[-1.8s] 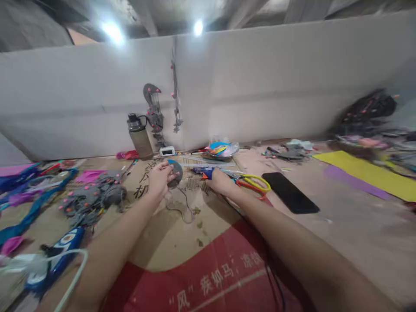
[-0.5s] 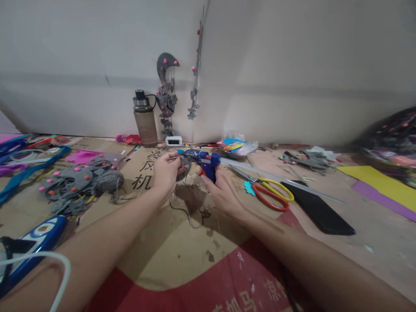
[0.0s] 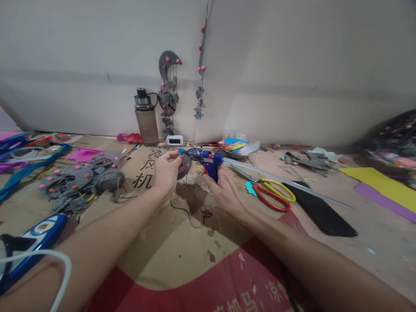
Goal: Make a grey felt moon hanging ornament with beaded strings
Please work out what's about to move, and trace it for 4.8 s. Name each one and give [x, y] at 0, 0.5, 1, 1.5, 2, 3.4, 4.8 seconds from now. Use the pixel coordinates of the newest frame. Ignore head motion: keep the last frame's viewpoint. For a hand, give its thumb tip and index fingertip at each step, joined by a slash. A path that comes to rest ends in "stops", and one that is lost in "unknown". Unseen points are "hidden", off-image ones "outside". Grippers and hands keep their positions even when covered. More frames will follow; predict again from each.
grey yarn-wrapped moon piece with blue tip: [185, 163] [183, 162] [189, 158] [198, 160] [202, 171] stops
blue hot glue gun: [209, 161] [218, 160] [208, 169] [208, 169] hidden hidden hidden
left hand: [185, 155]/[182, 153] [183, 154]/[179, 152] [191, 154]/[187, 151] [199, 160]/[196, 155] [204, 162]/[199, 160] [205, 166]/[203, 166] [204, 166]/[203, 167]
right hand: [206, 173]/[204, 163] [211, 167]/[210, 162] [208, 165]/[213, 170] [198, 165]/[200, 165] [211, 160]/[209, 161] [208, 164]/[208, 168] [211, 164]/[209, 166]

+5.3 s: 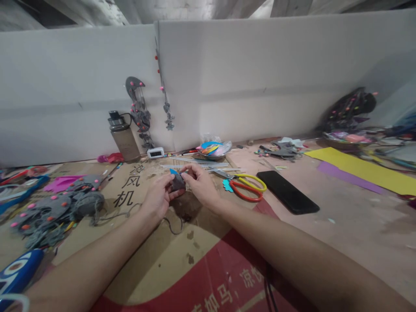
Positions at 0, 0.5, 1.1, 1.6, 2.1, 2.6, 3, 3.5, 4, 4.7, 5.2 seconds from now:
right hand: [183, 174]/[181, 173] [180, 178]/[178, 176] [179, 179]/[178, 177] [180, 177]/[179, 175] [181, 177]/[179, 177] [182, 176]/[179, 172] [180, 178]/[179, 178] stops

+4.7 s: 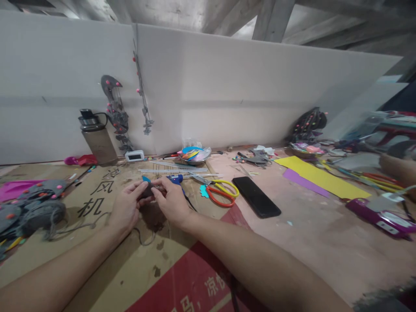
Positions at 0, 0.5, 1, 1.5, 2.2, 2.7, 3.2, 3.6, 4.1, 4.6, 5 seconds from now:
left hand: [149, 183]/[148, 182] [148, 183]/[148, 182] [148, 182]/[148, 182] [148, 183]/[148, 182] [148, 183]/[149, 183] [148, 183]/[149, 183] [151, 182]/[153, 179] [147, 181]/[146, 180] [152, 184]/[158, 182] [151, 184]/[155, 180] [149, 184]/[152, 178]
right hand: [153, 189]/[149, 185] [153, 190]/[149, 184] [153, 190]/[149, 185] [153, 190]/[149, 185] [153, 191]/[149, 184] [154, 191]/[149, 185] [160, 182]/[154, 180] [153, 186]/[151, 182] stops

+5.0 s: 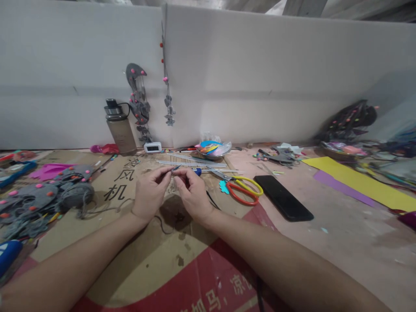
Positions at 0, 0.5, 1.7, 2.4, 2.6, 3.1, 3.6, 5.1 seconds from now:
grey yarn-wrapped moon piece with blue tip: [173, 174] [175, 174] [154, 166] [153, 166] [155, 165] [155, 166] [154, 166] [170, 166]
blue hot glue gun: [196, 172] [196, 172] [191, 174] [182, 162] [182, 163] [180, 164] [181, 165] [199, 174]
left hand: [171, 173]/[174, 167] [173, 173]/[176, 169] [154, 161]/[156, 162] [153, 160]/[154, 161] [154, 161]/[154, 161] [156, 162]/[156, 162] [155, 162]/[156, 162] [167, 167]/[168, 164]
right hand: [176, 178]/[173, 174] [179, 174]/[177, 176] [193, 184]/[195, 182] [180, 174]/[178, 165] [177, 176]/[177, 165] [177, 177]/[176, 163] [179, 177]/[178, 161] [167, 175]/[174, 168]

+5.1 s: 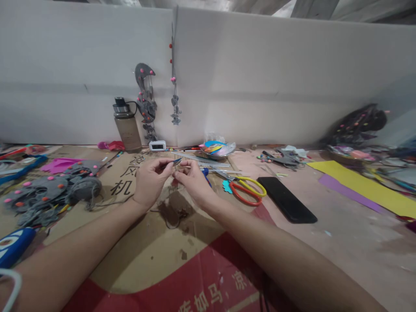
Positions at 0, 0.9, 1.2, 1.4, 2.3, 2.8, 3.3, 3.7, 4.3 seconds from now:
grey yarn-wrapped moon piece with blue tip: [176, 164] [180, 170] [180, 170] [180, 171] [181, 172] [180, 175] [173, 172] [173, 175] [172, 172]
left hand: [173, 164]/[174, 162] [178, 166]/[179, 165] [178, 167]/[179, 166] [178, 168]/[179, 168] [180, 169]/[177, 170] [179, 172]/[176, 171] [174, 167]/[168, 164] [174, 164]/[172, 164] [173, 163]/[169, 161]
right hand: [174, 172]/[179, 165] [187, 164]/[184, 166] [186, 165]/[184, 168] [185, 167]/[184, 169] [186, 168]/[185, 171] [182, 168]/[179, 170] [179, 171]/[171, 169] [181, 174]/[169, 168] [180, 178]/[172, 164]

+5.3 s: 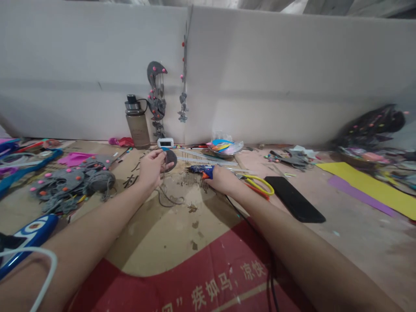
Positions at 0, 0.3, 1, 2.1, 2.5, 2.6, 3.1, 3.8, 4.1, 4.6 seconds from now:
grey yarn-wrapped moon piece with blue tip: [170, 159] [172, 162] [172, 162] [171, 162] [170, 161] [170, 159] [185, 160] [188, 164] [189, 167] [191, 167]
blue hot glue gun: [205, 172] [208, 156] [195, 160] [195, 160] [202, 157] [205, 158] hidden hidden hidden hidden
left hand: [168, 151]/[166, 152] [172, 154]/[170, 156] [173, 156]/[171, 159] [173, 156]/[170, 158] [171, 154]/[168, 156] [171, 152]/[168, 154] [182, 160]/[185, 157] [189, 160]/[187, 161] [191, 162]/[189, 162] [192, 164]/[191, 163]
right hand: [207, 178]/[211, 176] [206, 167]/[207, 165] [192, 171]/[190, 162] [192, 171]/[191, 162] [198, 168]/[198, 162] [200, 169]/[202, 168] [187, 164]/[191, 160] [194, 161]/[194, 164] stops

